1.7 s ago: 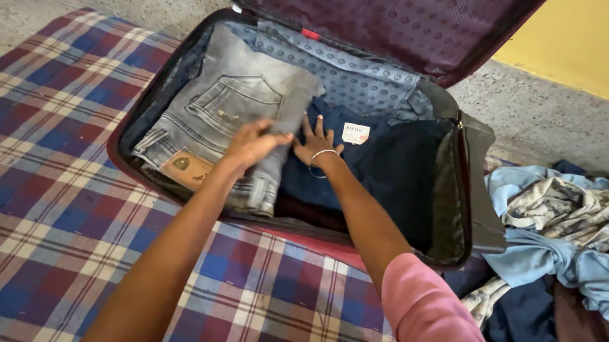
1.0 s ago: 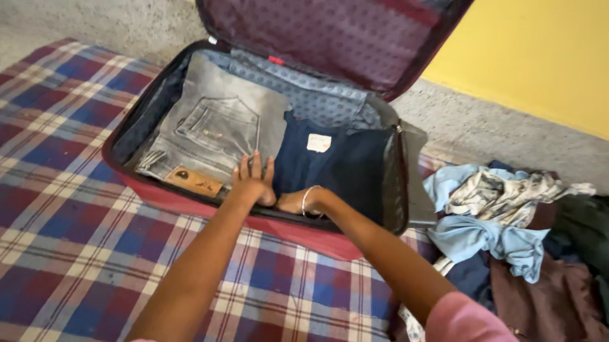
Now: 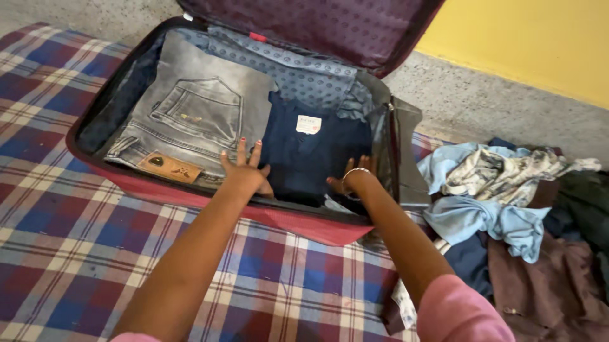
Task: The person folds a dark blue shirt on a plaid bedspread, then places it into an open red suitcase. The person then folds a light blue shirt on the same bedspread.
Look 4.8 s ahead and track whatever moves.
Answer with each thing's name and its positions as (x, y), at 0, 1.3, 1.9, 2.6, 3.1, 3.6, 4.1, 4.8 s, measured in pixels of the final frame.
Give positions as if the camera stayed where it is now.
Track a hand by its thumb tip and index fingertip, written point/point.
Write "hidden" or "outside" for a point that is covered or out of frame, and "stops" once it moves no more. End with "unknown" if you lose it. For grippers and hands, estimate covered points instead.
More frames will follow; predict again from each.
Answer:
light blue shirt: (485, 219) (485, 219) (485, 219) (512, 209) (536, 205) (468, 258) (421, 335) (432, 333)
left hand: (271, 202)/(269, 170) (470, 230)/(478, 194) (476, 235)/(470, 201) (476, 220)/(484, 205) (519, 208)/(526, 177) (490, 193)/(466, 173) (523, 257)/(483, 238) (379, 333)/(370, 317)
right hand: (331, 181)/(355, 163) (493, 222)/(516, 204) (510, 233)/(549, 215) (521, 244)/(520, 226) outside outside (490, 303)/(457, 270) (592, 310)/(565, 285)

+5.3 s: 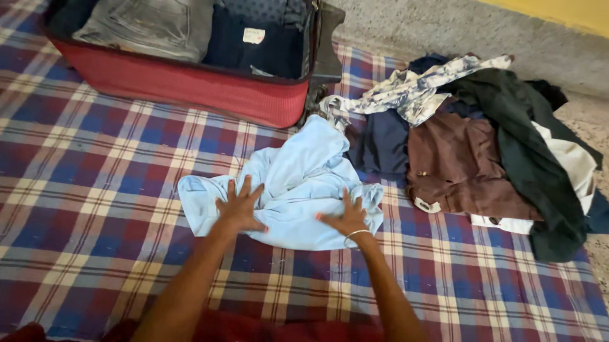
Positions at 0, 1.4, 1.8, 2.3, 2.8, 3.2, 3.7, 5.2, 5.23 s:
light blue shirt: (295, 190) (288, 220) (276, 235) (264, 234) (272, 238) (261, 238) (266, 239) stops
left hand: (267, 233)/(263, 186) (222, 227)/(214, 214) (228, 226)/(214, 205) (245, 185)/(245, 171) (157, 224)/(121, 218) (221, 223)/(216, 213) (206, 231)/(201, 218) (190, 229)/(180, 215) (189, 229)/(182, 217)
right hand: (320, 219)/(348, 185) (365, 230)/(359, 233) (337, 238)/(350, 228) (311, 226)/(320, 205) (401, 242)/(424, 235) (322, 225)/(328, 209) (397, 244)/(415, 249) (353, 229)/(358, 218) (348, 229)/(355, 217)

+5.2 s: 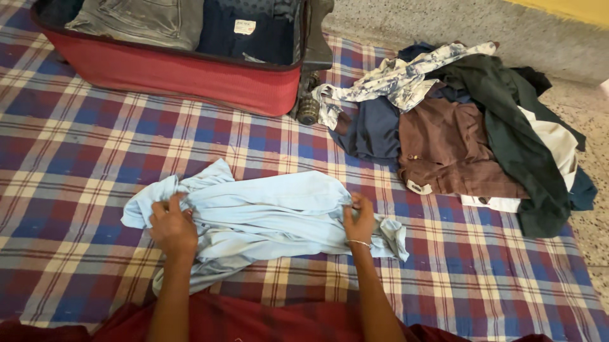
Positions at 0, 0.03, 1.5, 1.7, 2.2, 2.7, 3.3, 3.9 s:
light blue shirt: (266, 219) (266, 218) (295, 91) (263, 139) (267, 185) (268, 182) (262, 198) (258, 203)
left hand: (190, 210)/(179, 196) (189, 210)/(181, 198) (237, 119)/(216, 114) (189, 158)/(182, 151) (184, 241)/(188, 237) (174, 249)/(183, 249) (173, 269)/(159, 253) (152, 239)/(134, 242)
right hand: (348, 209)/(353, 198) (343, 209)/(349, 196) (404, 135)/(408, 121) (409, 177)/(405, 159) (403, 260)/(408, 254) (407, 219)/(402, 224) (318, 209)/(328, 195) (295, 220)/(311, 204)

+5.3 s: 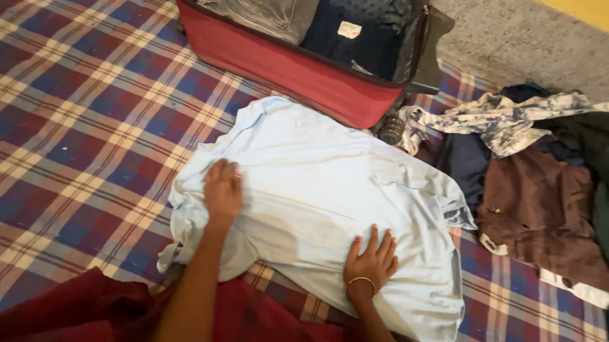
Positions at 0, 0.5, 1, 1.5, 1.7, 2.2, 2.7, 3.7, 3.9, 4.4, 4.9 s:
light blue shirt: (319, 204) (322, 206) (315, 198) (316, 201) (323, 198) (311, 203) (317, 208) (340, 185) (340, 193) stops
left hand: (238, 175)/(233, 163) (218, 153)/(204, 144) (261, 169)/(238, 152) (287, 203)/(260, 176) (295, 211)/(272, 181) (304, 201)/(283, 174) (278, 148)/(268, 142) (254, 186)/(235, 175) (234, 190)/(216, 190) (230, 180)/(218, 182) (215, 176)/(202, 184)
right hand: (359, 240)/(377, 226) (358, 240)/(376, 227) (359, 236)/(378, 223) (361, 236)/(380, 224) (386, 234)/(402, 226) (408, 208)/(430, 198) (425, 203)/(425, 205) (315, 230)/(322, 223) (312, 234)/(316, 227) (314, 244)/(314, 241) (319, 247)/(321, 243)

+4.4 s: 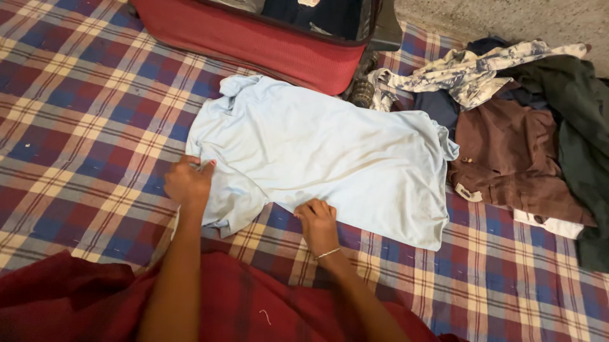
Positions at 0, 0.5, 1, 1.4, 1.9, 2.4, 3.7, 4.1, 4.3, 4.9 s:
light blue shirt: (314, 160) (316, 162) (310, 161) (312, 160) (318, 163) (318, 155) (316, 140) (316, 141) (325, 142) (322, 148)
left hand: (208, 163)/(196, 166) (192, 160)/(181, 170) (270, 181)/(259, 171) (304, 216)/(303, 204) (302, 221)/(301, 212) (289, 197)/(283, 188) (311, 169)/(311, 149) (313, 169)/(311, 148) (308, 174)/(311, 164) (202, 171)/(187, 149)
right hand: (297, 214)/(297, 212) (303, 217)/(305, 213) (406, 224)/(419, 226) (432, 236)/(454, 242) (439, 256)/(466, 274) (458, 247)/(473, 262) (407, 194)/(428, 184) (420, 197)/(442, 189) (392, 190)/(411, 182) (253, 185)/(242, 175)

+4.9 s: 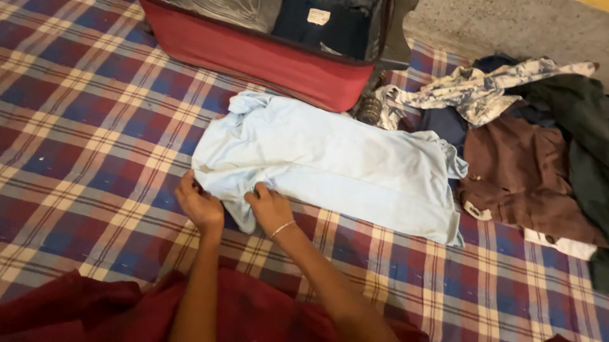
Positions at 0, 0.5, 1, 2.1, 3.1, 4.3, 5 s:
light blue shirt: (328, 166) (333, 166) (330, 170) (322, 171) (321, 171) (320, 171) (314, 166)
left hand: (208, 191)/(193, 169) (217, 166)/(202, 161) (195, 157)/(179, 154) (206, 159)/(226, 165) (196, 158)/(226, 162) (202, 173)/(195, 166) (241, 176)/(216, 158)
right hand: (259, 205)/(247, 194) (278, 160)/(286, 143) (292, 198)/(285, 180) (298, 132)/(300, 134) (252, 192)/(237, 179) (259, 201)/(257, 196) (302, 199)/(316, 176)

